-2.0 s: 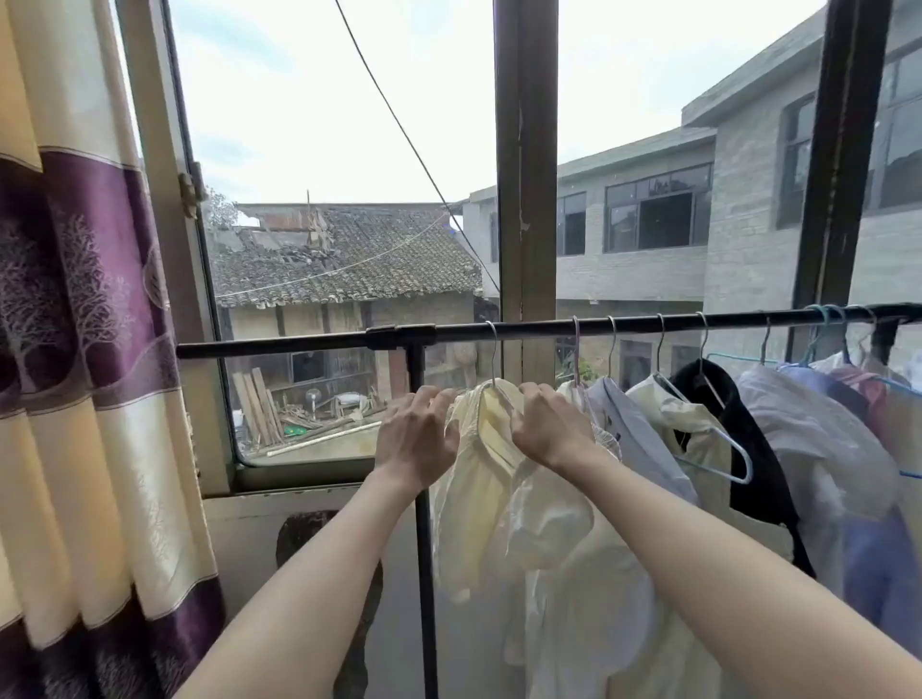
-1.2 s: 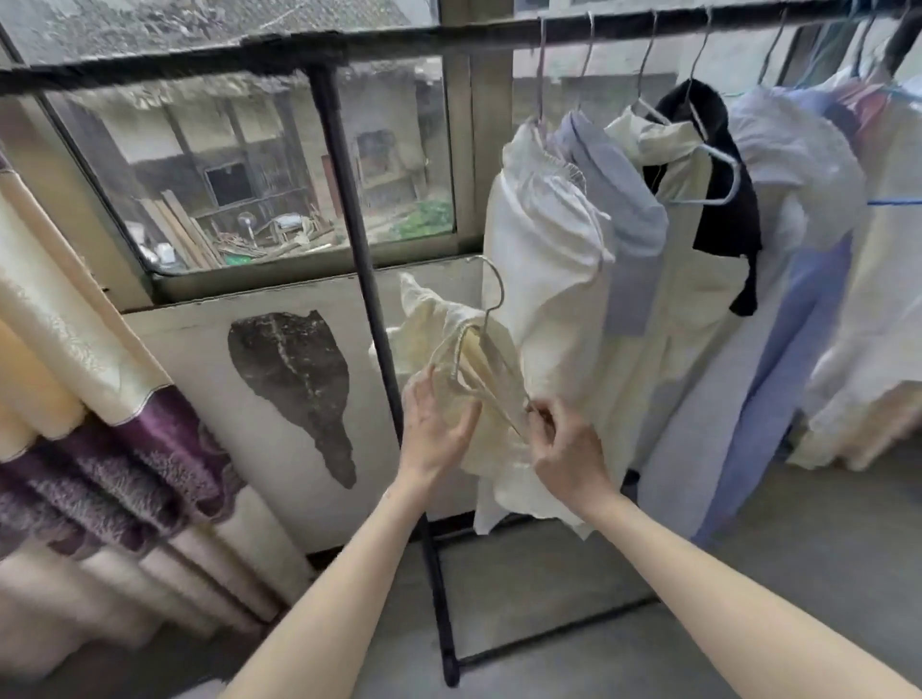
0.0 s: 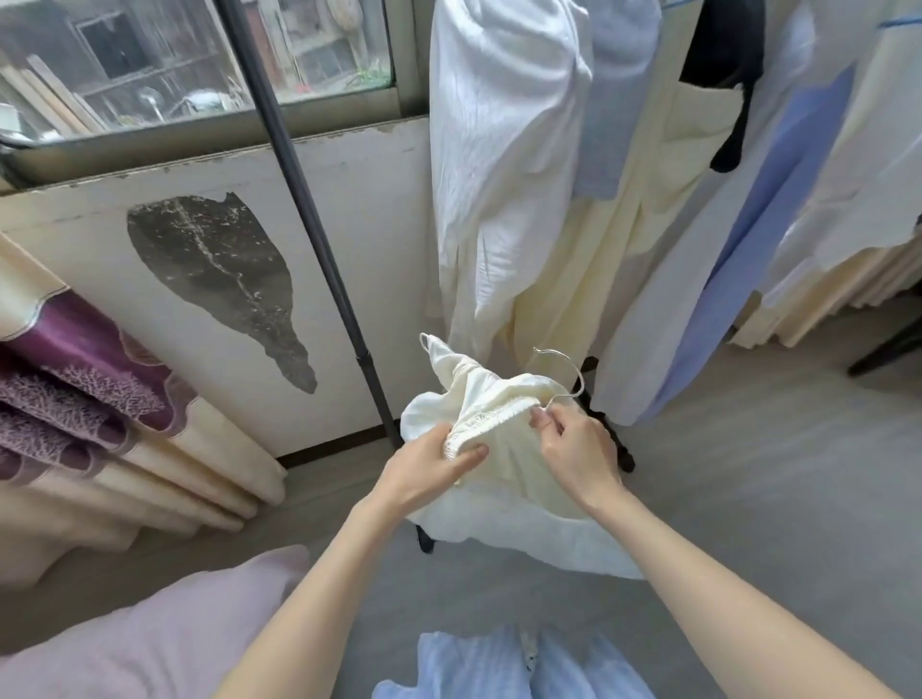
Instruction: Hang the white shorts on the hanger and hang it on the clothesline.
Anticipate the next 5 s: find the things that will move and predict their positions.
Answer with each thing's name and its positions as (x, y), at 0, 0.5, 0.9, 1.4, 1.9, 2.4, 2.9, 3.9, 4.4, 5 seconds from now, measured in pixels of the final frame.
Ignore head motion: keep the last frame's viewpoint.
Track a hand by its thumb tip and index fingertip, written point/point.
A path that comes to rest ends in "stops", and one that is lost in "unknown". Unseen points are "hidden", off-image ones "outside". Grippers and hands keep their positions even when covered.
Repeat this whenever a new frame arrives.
cream-white shorts: (507, 483) (519, 497) (514, 458) (500, 461) (495, 458) (483, 419) (492, 423) (471, 426) (499, 393) (486, 420)
thin metal wire hanger: (555, 401) (566, 396) (569, 396) (562, 393) (564, 401) (572, 389) (583, 384) (575, 372) stops
left hand: (484, 444)/(460, 456) (484, 474)/(465, 458) (444, 427)/(438, 434) (440, 388)/(417, 394) (469, 394)/(453, 412) (426, 361)/(394, 357) (374, 344)/(380, 354) (325, 350)/(336, 356) (454, 370)/(408, 353) (395, 349)/(400, 356)
right hand: (537, 405)/(545, 431) (553, 399)/(556, 408) (569, 400)/(554, 405) (553, 401)/(542, 412) (568, 396)/(554, 405) (567, 384)/(556, 391) (595, 376)/(579, 387) (566, 371)/(558, 381) (568, 363)/(556, 366) (573, 367)/(563, 372)

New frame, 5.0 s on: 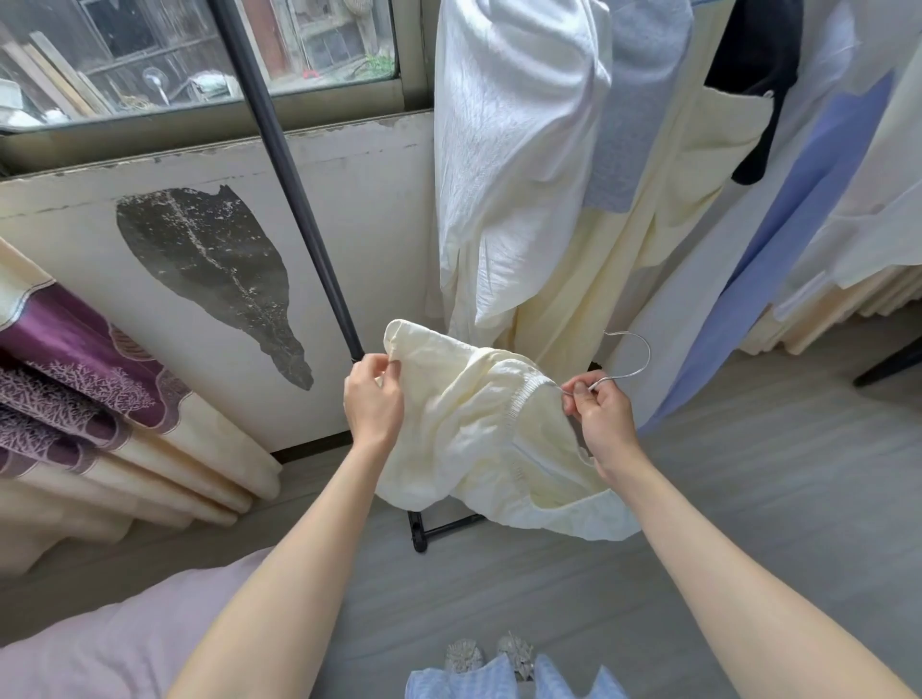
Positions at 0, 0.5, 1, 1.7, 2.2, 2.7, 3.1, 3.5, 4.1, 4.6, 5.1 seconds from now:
cream-white shorts: (483, 435) (468, 424) (514, 425) (497, 477) (503, 430) (528, 465) (511, 477) (522, 454) (544, 457) (541, 469) (515, 425)
thin metal wire hanger: (585, 386) (590, 383) (576, 366) (569, 370) (591, 370) (569, 375) (566, 361) (575, 337) (583, 345) (582, 348) (616, 332)
left hand: (390, 358)/(395, 365) (346, 326)/(344, 328) (479, 401)/(456, 352) (410, 356)/(405, 348) (353, 367)/(370, 376) (471, 394)/(462, 384) (459, 376)/(462, 363) (485, 428)/(490, 403) (475, 363)/(471, 357) (448, 378)/(463, 379) (395, 379)/(397, 356)
right hand: (576, 383)/(565, 390) (586, 377)/(574, 383) (575, 362)/(561, 369) (577, 359)/(564, 372) (597, 361)/(586, 369) (573, 360)/(559, 375) (562, 349)/(560, 366) (574, 324)/(567, 336) (583, 331)/(588, 350) (579, 337)/(586, 357) (614, 320)/(607, 336)

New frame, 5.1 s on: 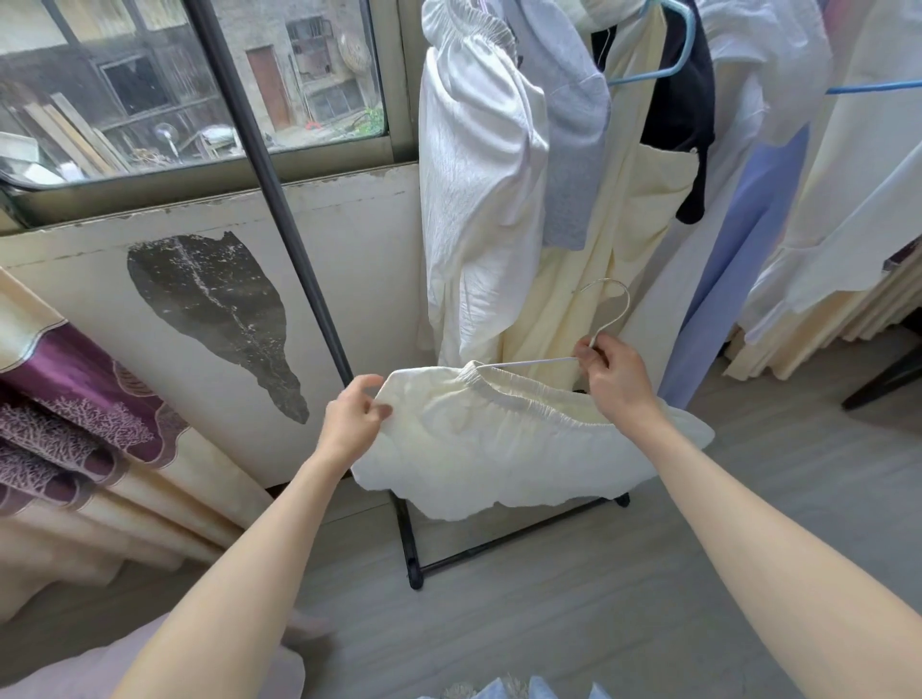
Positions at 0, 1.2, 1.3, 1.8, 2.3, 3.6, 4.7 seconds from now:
cream-white shorts: (497, 447) (417, 451) (407, 450) (376, 433) (387, 418) (427, 449) (326, 257)
thin metal wire hanger: (583, 356) (365, 337) (340, 330) (263, 320) (323, 299) (385, 267) outside
left hand: (383, 406)/(385, 384) (367, 320)/(377, 347) (338, 312)/(352, 341) (265, 303)/(284, 330) (334, 287)/(348, 312) (380, 234)/(365, 244) outside
right hand: (582, 345)/(575, 360) (531, 354)/(512, 359) (534, 361)/(512, 358) (528, 381)/(518, 389) (427, 380)/(405, 333) (383, 284)/(385, 307) outside/(240, 35)

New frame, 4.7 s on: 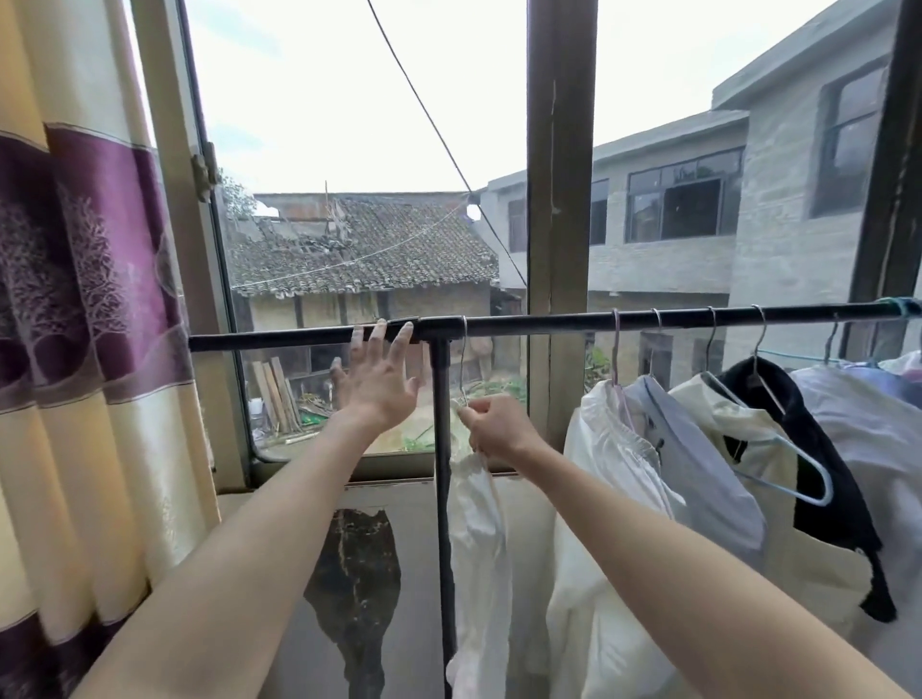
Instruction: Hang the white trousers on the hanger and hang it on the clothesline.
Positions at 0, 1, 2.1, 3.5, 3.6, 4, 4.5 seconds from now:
cream-white shorts: (478, 576) (506, 625) stops
thin metal wire hanger: (464, 392) (469, 372) hidden hidden hidden hidden hidden
white trousers: (612, 540) (629, 503) outside outside outside outside outside
pink plastic hanger: (615, 375) (639, 329) outside outside outside outside outside
left hand: (416, 376)/(405, 319) (540, 378)/(540, 327) outside outside outside outside outside
right hand: (461, 405)/(473, 431) (663, 378)/(649, 383) outside outside outside outside outside

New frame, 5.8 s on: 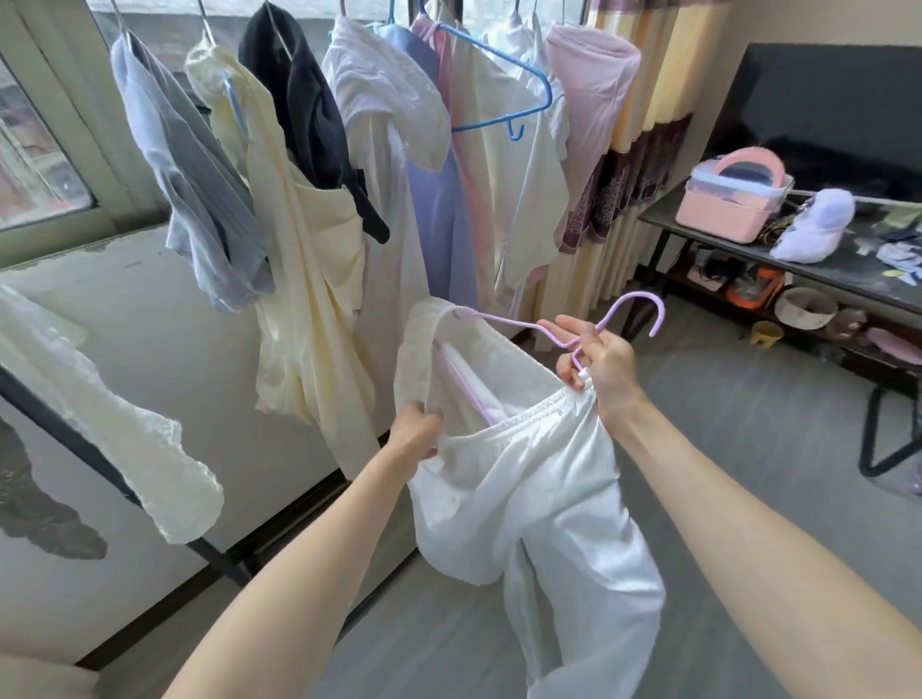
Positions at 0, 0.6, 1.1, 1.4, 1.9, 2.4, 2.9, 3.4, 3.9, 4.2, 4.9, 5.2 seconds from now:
white trousers: (533, 497) (512, 482) (477, 464) (475, 464) (476, 477) (480, 477) (463, 478) (456, 482) (469, 489) (490, 492) (484, 492) (460, 495)
pink plastic hanger: (576, 342) (586, 355) (585, 339) (572, 344) (552, 349) (562, 360) (576, 352) (556, 354) (531, 361) (539, 359) (521, 351) (505, 343)
left hand: (438, 406)/(428, 407) (409, 352)/(415, 371) (344, 325)/(350, 330) (344, 348)/(343, 364) (320, 336)/(317, 345) (378, 354)/(358, 369) (320, 339)/(325, 349) (334, 330)/(319, 347) (424, 378)/(408, 355) (421, 430)/(404, 353) (425, 358)/(415, 370) (417, 351)/(404, 363)
right hand: (582, 323)/(559, 324) (585, 334)/(585, 342) (567, 342)/(560, 343) (586, 335)/(577, 330) (539, 353)/(531, 358) (579, 341)/(569, 342) (572, 342)/(561, 344) (542, 353)/(534, 360) (533, 332)/(525, 338) (547, 327)/(538, 332) (541, 379)/(529, 365) (563, 375)/(569, 377)

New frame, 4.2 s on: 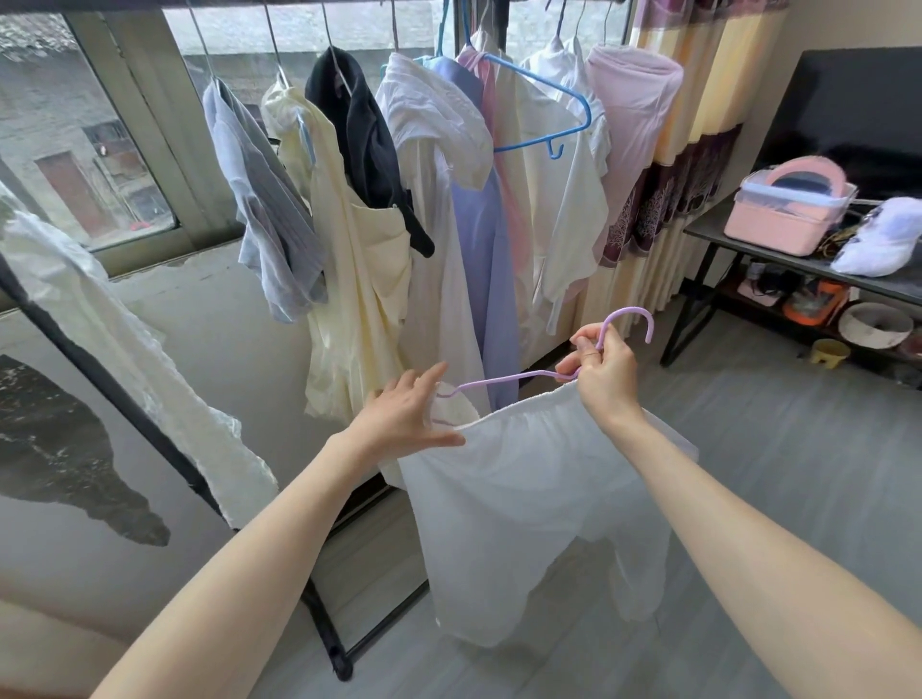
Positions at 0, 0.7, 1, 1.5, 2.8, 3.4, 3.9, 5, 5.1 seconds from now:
white trousers: (526, 497) (519, 497) (496, 499) (490, 493) (515, 462) (531, 477) (480, 463) (503, 447) (500, 441)
pink plastic hanger: (576, 369) (558, 360) (543, 352) (535, 336) (556, 334) (558, 339) (502, 324) (523, 327) (532, 333)
left hand: (460, 434)/(445, 360) (465, 365)/(455, 376) (457, 358)/(445, 370) (447, 353)/(448, 361) (389, 330)/(397, 313) (494, 346)/(467, 367) (432, 335)/(419, 361) (434, 328)/(441, 344) (410, 314)/(419, 319)
right hand: (584, 338)/(575, 342) (578, 389)/(566, 375) (601, 386)/(606, 388) (515, 409)/(520, 416) (556, 320)/(552, 343) (560, 317)/(559, 350) (637, 376)/(618, 369) (509, 308)/(513, 328) (522, 313)/(528, 332)

